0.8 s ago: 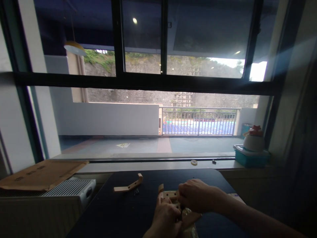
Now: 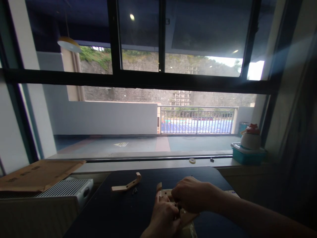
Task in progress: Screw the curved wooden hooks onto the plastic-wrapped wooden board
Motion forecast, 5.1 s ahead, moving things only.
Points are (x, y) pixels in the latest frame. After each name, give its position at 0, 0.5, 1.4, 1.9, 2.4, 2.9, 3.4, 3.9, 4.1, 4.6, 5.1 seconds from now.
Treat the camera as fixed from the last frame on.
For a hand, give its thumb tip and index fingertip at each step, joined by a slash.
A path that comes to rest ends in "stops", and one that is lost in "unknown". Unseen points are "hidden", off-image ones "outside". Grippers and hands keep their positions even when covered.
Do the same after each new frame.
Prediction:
right hand: (183, 204)/(182, 206) (181, 203)/(180, 202) (184, 201)/(185, 201) (175, 199)/(179, 199) (183, 202)/(184, 204) (178, 203)/(179, 204) (182, 203)/(183, 206) (179, 204)/(181, 206) (179, 198)/(182, 202) (179, 205)/(180, 206) (177, 203)/(179, 204)

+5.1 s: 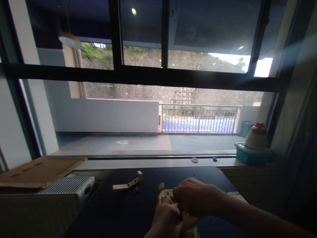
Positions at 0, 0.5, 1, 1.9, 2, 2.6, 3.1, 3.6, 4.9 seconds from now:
right hand: (181, 206)/(183, 207) (186, 213)/(187, 212) (190, 210)/(187, 209) (183, 208)/(186, 210) (184, 205)/(187, 208) (187, 208)/(188, 206) (180, 211)/(181, 211) (183, 204)/(187, 205) (183, 206)/(183, 206)

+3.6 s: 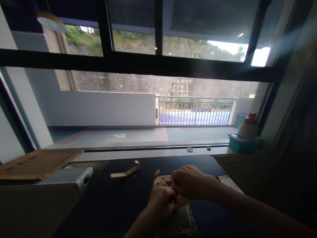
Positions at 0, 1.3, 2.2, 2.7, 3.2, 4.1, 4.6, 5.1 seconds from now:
small dark-handled screwdriver: (175, 190) (174, 189) (175, 185) (174, 189) (176, 184) (174, 171) (174, 166) (174, 166)
curved wooden hook: (178, 202) (179, 202) (178, 203) (178, 203) (179, 201) (170, 184) (169, 181) (169, 181)
plastic-wrapped wooden board with hooks: (176, 207) (176, 207) (176, 207) (176, 207) (176, 207) (174, 190) stops
left hand: (174, 201)/(177, 205) (179, 200)/(177, 205) (177, 201)/(178, 206) (177, 202)/(178, 207) (175, 203)/(179, 202) (170, 211)/(177, 198) (159, 181)/(155, 176) (158, 184)/(154, 182)
right hand: (175, 186)/(180, 188) (176, 188)/(176, 188) (178, 188)/(177, 186) (176, 184)/(177, 184) (176, 185)/(177, 184) (173, 169)/(174, 168) (172, 164)/(174, 163) (173, 165)/(174, 164)

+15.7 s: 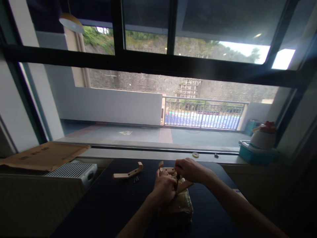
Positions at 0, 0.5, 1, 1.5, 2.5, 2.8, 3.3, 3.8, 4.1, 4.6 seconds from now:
right hand: (176, 167)/(177, 172) (178, 170)/(177, 172) (178, 171)/(177, 172) (180, 174)/(178, 174) (176, 171)/(177, 169) (177, 173)/(177, 173) stops

